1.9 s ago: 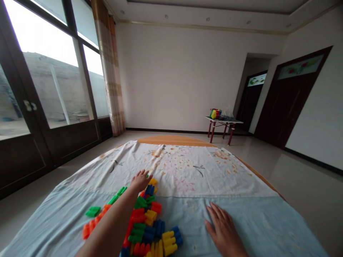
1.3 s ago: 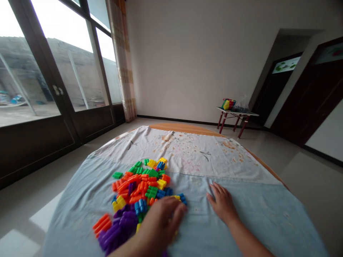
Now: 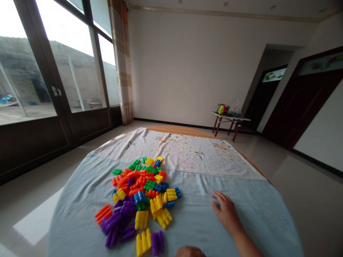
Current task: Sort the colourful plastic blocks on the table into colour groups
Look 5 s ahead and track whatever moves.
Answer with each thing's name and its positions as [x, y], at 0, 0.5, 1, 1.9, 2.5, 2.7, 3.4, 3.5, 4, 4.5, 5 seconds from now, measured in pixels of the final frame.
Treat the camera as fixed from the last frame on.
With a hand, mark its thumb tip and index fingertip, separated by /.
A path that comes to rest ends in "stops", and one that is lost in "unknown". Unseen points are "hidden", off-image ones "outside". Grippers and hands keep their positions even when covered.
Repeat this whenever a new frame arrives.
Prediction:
pile of colourful plastic blocks: [140, 196] [140, 196] [140, 196] [142, 193] [150, 189] [156, 186] [172, 184] [172, 184] [171, 179] [174, 181] [181, 180]
right hand: [214, 201]/[212, 196] [214, 201]/[212, 196] [214, 201]/[212, 196] [91, 223]/[98, 209] [118, 213]/[123, 202] [143, 205]/[145, 197] outside outside/[118, 256] [104, 188]/[109, 177] [134, 191]/[137, 185] [132, 165]/[133, 161]

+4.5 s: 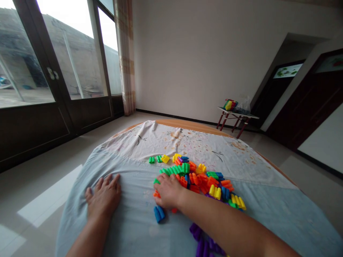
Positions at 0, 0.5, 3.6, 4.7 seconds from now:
pile of colourful plastic blocks: [198, 186] [203, 183] [197, 203] [202, 207]
left hand: [117, 184]/[117, 175] [116, 184]/[117, 176] [166, 188]/[165, 184] [178, 199]/[175, 186]
right hand: [155, 198]/[156, 190] [148, 164]/[148, 159] [194, 165]/[189, 160] [227, 198]/[228, 185]

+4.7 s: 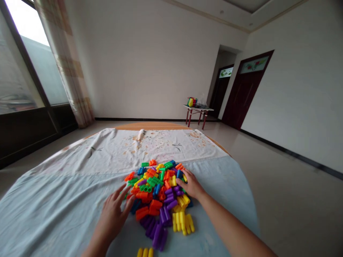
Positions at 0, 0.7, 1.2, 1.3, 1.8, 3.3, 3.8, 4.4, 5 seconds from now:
pile of colourful plastic blocks: [160, 196] [154, 195] [153, 190] [153, 188] [154, 184] [149, 194] stops
left hand: [132, 198]/[131, 187] [129, 199]/[131, 190] [131, 210]/[129, 188] [139, 234]/[138, 200] [163, 232]/[162, 198] [101, 192]/[109, 192] [104, 193]/[112, 194] [108, 195]/[115, 199] [108, 194]/[115, 198]
right hand: [178, 180]/[180, 170] [184, 250]/[178, 196] [166, 212]/[170, 177] [170, 201]/[174, 176] [174, 192]/[176, 177] [181, 180]/[180, 180] [183, 181]/[181, 180] [162, 186]/[159, 184] [164, 190]/[158, 182]

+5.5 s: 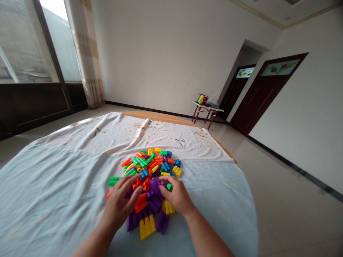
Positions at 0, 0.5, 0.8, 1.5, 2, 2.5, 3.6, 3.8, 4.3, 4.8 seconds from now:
purple plastic block: [156, 185] [155, 188] [175, 187] [183, 179] [190, 167] [191, 160] stops
left hand: [140, 190]/[142, 177] [148, 193]/[146, 182] [143, 191]/[145, 178] [105, 176]/[112, 174] [108, 175]/[113, 176] stops
right hand: [161, 188]/[159, 180] [158, 199]/[154, 195] [177, 178]/[172, 173] [188, 179]/[187, 171] [189, 171]/[192, 165] [190, 162]/[192, 159] [192, 165]/[192, 160] [192, 170]/[190, 166] [188, 170]/[185, 167] [179, 165]/[179, 158]

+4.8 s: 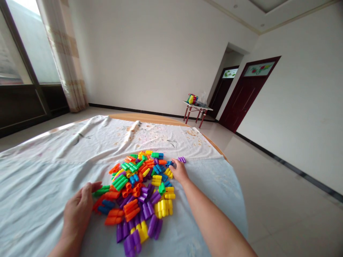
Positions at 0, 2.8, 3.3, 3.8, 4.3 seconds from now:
blue plastic block: [170, 164] [190, 179] stops
right hand: [171, 166]/[170, 159] [192, 182]/[191, 176] [193, 178]/[192, 174] [168, 175]/[164, 172] [160, 159]/[156, 153]

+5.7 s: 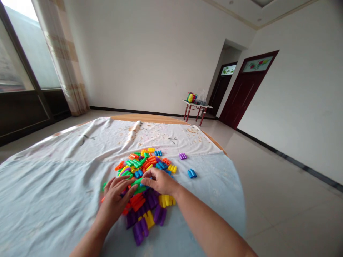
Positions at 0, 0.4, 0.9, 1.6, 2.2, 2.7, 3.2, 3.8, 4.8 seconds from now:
green plastic block: [139, 184] [139, 186] [136, 180] [173, 174] [184, 185] [204, 191] [207, 195] stops
left hand: [135, 189]/[136, 182] [132, 187]/[132, 186] [130, 191]/[130, 182] [107, 181]/[106, 178] [107, 183]/[107, 182] unknown
right hand: [142, 183]/[143, 179] [148, 181]/[150, 181] [148, 181]/[146, 174] [174, 181]/[173, 169] [184, 191]/[179, 181] [205, 200]/[199, 183] [210, 204]/[201, 188] [172, 182]/[169, 176] [154, 192]/[149, 185]

